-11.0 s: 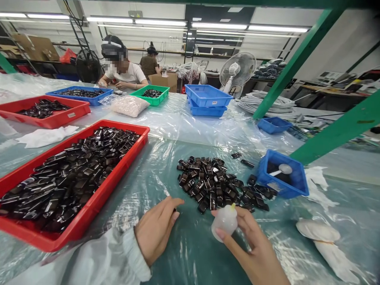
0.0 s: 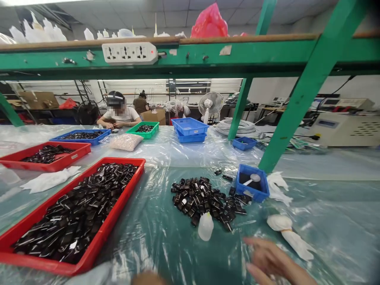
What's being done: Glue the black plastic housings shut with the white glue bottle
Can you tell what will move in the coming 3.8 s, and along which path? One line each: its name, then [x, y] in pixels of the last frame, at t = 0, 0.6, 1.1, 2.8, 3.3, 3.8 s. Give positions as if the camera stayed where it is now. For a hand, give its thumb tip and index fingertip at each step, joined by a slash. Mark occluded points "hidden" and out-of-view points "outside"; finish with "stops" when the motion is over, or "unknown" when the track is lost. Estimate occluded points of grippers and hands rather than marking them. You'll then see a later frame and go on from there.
white glue bottle with yellow nozzle: [205, 226] [206, 228] [201, 225] [201, 233] stops
black plastic housing: hidden hidden [176, 211] hidden hidden [167, 234]
left hand: [178, 264]/[181, 252] [177, 208]/[179, 209] [173, 209]/[173, 217] [176, 211]/[176, 226] [176, 214]/[179, 227] [183, 225]/[181, 245]
right hand: [240, 248]/[237, 234] [203, 232]/[201, 220] [198, 225]/[197, 220] unknown

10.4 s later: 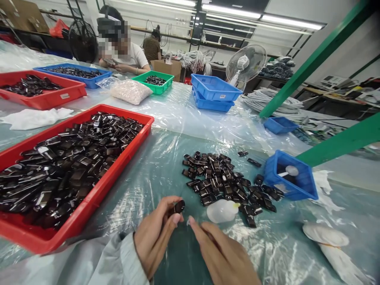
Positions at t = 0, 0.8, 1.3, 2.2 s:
black plastic housing: [176, 207] [191, 233] [195, 239] hidden
left hand: [177, 212]/[182, 202] [188, 237]/[199, 222] [191, 243]/[203, 228] unknown
right hand: [209, 240]/[188, 225] [208, 234]/[208, 239] [207, 238]/[207, 248] [242, 214]/[241, 203]

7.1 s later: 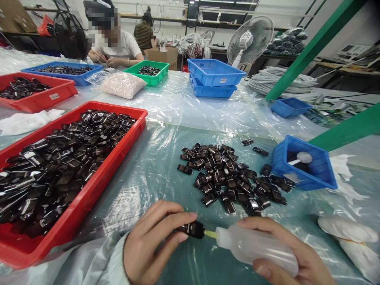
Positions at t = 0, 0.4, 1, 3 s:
white glue bottle with yellow nozzle: hidden [259, 228] [214, 206] [214, 206]
black plastic housing: [191, 229] [176, 200] [173, 194] hidden
left hand: [179, 229]/[195, 217] [169, 202]/[182, 192] [169, 199]/[176, 190] [128, 171]/[127, 147]

